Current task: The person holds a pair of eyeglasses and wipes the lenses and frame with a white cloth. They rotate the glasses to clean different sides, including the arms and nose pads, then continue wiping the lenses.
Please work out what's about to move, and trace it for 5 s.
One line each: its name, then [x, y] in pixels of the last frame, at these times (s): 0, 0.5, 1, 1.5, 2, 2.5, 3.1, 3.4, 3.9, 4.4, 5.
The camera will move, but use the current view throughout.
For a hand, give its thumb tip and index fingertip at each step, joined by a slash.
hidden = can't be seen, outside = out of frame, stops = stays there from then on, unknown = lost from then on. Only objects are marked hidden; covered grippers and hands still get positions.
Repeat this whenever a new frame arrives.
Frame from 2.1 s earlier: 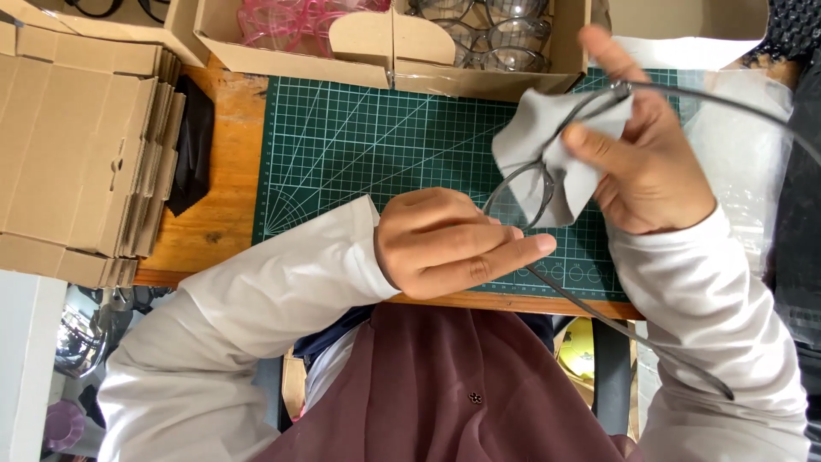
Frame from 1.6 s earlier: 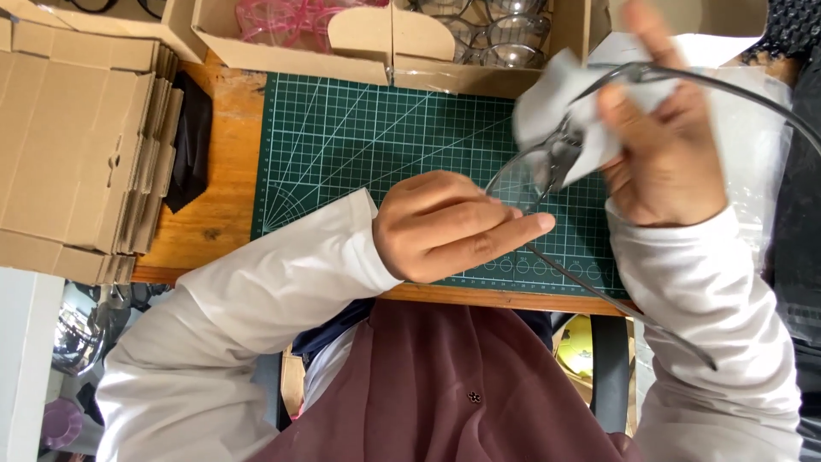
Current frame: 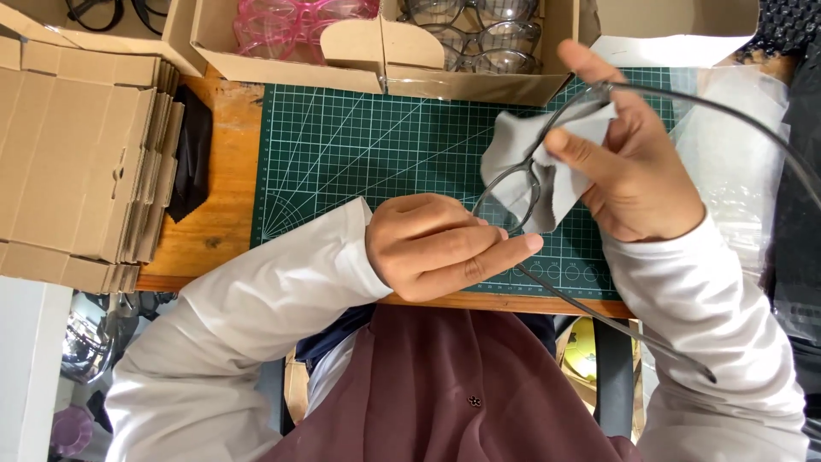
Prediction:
white cleaning cloth: [545, 157] [550, 148] [560, 132] [562, 127] [570, 123] [566, 126] [552, 155] [564, 138] [551, 154] [554, 156] [583, 123]
right hand: [556, 136]/[572, 49] [559, 125]/[580, 42] [573, 110]/[602, 33] [585, 103]/[610, 25] [583, 101]/[616, 22] [584, 104]/[614, 24] [548, 138]/[583, 36] [566, 124]/[604, 26] [551, 137]/[581, 31] [551, 139]/[582, 30] [583, 106]/[638, 9]

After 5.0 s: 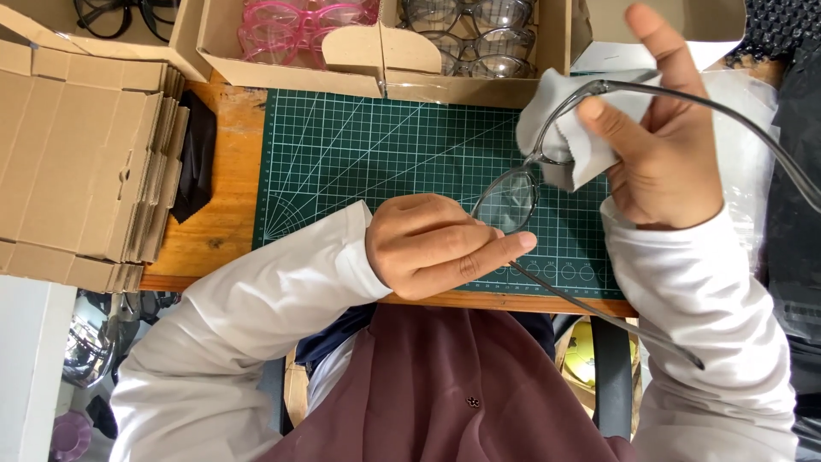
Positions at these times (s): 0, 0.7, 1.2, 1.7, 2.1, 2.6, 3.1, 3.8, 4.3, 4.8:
gray-framed eyeglasses: [532, 159] [525, 160] [523, 166] [513, 151] [529, 169] [542, 178] [517, 168] [519, 173] [520, 198] [523, 177]
white cleaning cloth: [575, 126] [598, 92] [598, 90] [573, 97] [585, 103] [689, 81] [580, 117] [593, 106] [686, 87] [631, 88]
left hand: [504, 226]/[523, 238] [511, 223]/[511, 213] [503, 226]/[508, 207] [479, 192]/[475, 164] [487, 199]/[482, 171] [502, 207]/[513, 181] [485, 198]/[487, 175] [483, 208]/[481, 197] [498, 214]/[498, 197] [497, 214]/[497, 198]
right hand: [574, 110]/[625, 18] [577, 91]/outside [577, 89]/outside [591, 141]/outside [585, 93]/outside [669, 100]/[724, 78] [595, 113]/[657, 9] [581, 99]/[715, 10] [690, 91]/[757, 93] [644, 93]/[792, 30]

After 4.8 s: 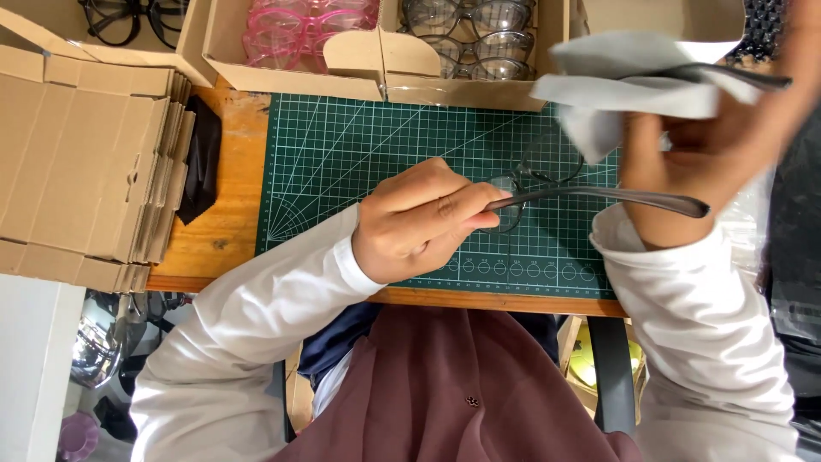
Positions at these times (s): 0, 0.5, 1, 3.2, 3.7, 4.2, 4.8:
gray-framed eyeglasses: [521, 175] [514, 167] [516, 170] [514, 128] [499, 141] [486, 138] [501, 220]
white cleaning cloth: [629, 87] [582, 109] [644, 87] [538, 189] [603, 200] [607, 195] [696, 163]
left hand: [496, 211]/[496, 195] [479, 200]/[477, 183] [479, 195]/[484, 183] [494, 199]/[498, 185] [502, 196]/[500, 193] [503, 207]/[501, 201] [474, 162]/[498, 96]
right hand: [642, 92]/[786, 29] [591, 113]/[691, 5] [654, 92]/[736, 52] [776, 130]/outside [633, 151]/outside [614, 199]/[669, 177] [684, 167]/[701, 97]

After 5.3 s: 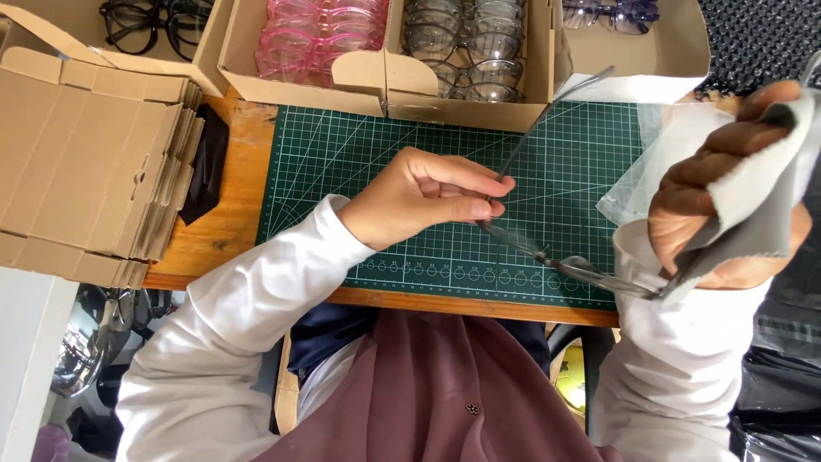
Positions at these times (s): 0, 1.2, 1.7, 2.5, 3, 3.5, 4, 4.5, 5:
gray-framed eyeglasses: [545, 259] [556, 180] [562, 169] [554, 164] [553, 173] [507, 213] [494, 208] [493, 212] [491, 222]
white cleaning cloth: [750, 199] [637, 169] [647, 161] [645, 150] [646, 155] [581, 180] [567, 167] [556, 170] [557, 189]
left hand: [485, 216]/[504, 192] [467, 186]/[469, 151] [462, 178]/[462, 145] [458, 168]/[460, 142] [459, 179]/[462, 159] [422, 240]/[407, 216] [412, 241]/[410, 220] stops
right hand: [781, 168]/[783, 91] [591, 163]/[593, 116] [587, 168]/[611, 110] [649, 143]/[643, 115] [661, 145]/[657, 121] [586, 173]/[567, 159] [552, 165]/[545, 156] [552, 169]/[532, 165] [554, 180]/[543, 177]

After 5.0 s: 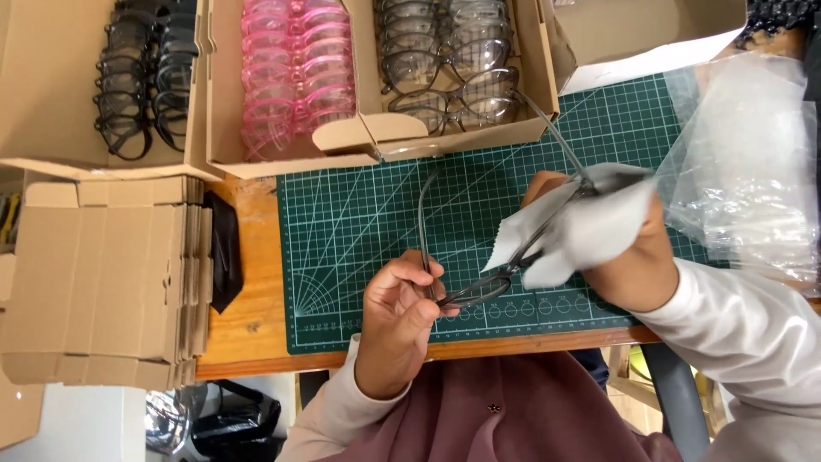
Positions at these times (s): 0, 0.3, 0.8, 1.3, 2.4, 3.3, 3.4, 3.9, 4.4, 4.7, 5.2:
gray-framed eyeglasses: [512, 267] [499, 248] [499, 242] [502, 243] [497, 242] [489, 239] [491, 238] [495, 221] [490, 214] [498, 217] [503, 220]
white cleaning cloth: [577, 227] [556, 215] [554, 202] [551, 213] [513, 258] [520, 268] [522, 270] [497, 267] [494, 258] [497, 264] [504, 262]
left hand: [433, 306]/[428, 281] [421, 295]/[418, 273] [425, 290]/[419, 271] [430, 287]/[424, 266] [436, 300]/[439, 273] [460, 302]/[457, 285] [465, 303]/[461, 285] [456, 294]/[451, 281] [449, 290]/[447, 280] [455, 287]/[453, 279] [457, 287]/[452, 280]
right hand: [572, 220]/[559, 213] [529, 243]/[521, 198] [531, 237]/[526, 185] [523, 243]/[521, 202] [479, 310]/[447, 254] [499, 299]/[493, 261] [493, 294]/[498, 265] [492, 264]/[470, 266] [487, 263]/[468, 252] [476, 295]/[484, 297] [490, 266]/[494, 275]

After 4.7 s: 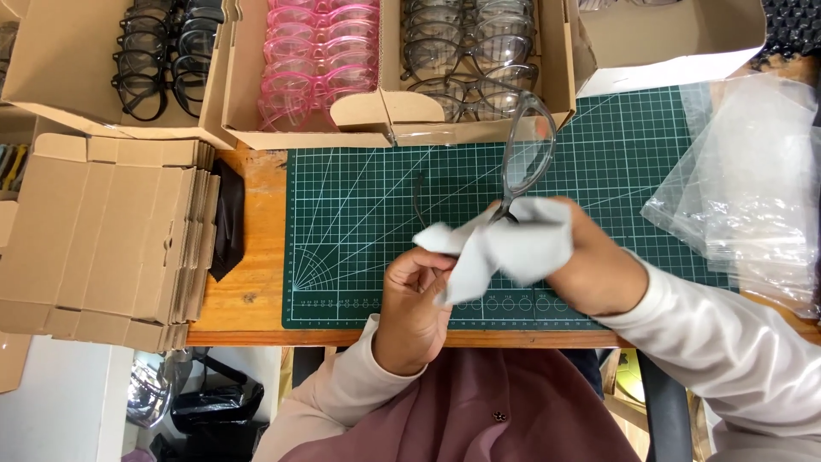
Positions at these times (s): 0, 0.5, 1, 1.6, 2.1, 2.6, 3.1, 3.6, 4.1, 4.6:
white cleaning cloth: [503, 246] [510, 247] [504, 250] [494, 258] [494, 245] [488, 262] [494, 270] [498, 254] [495, 255] [499, 268]
right hand: [480, 275]/[487, 277] [496, 250]/[498, 259] [486, 260]/[477, 252] [482, 270]/[476, 260] [481, 256]/[479, 252] [470, 278]/[469, 264] [474, 284]/[475, 269] [474, 288]/[478, 286] [492, 261]/[482, 264] [481, 279]/[480, 280]

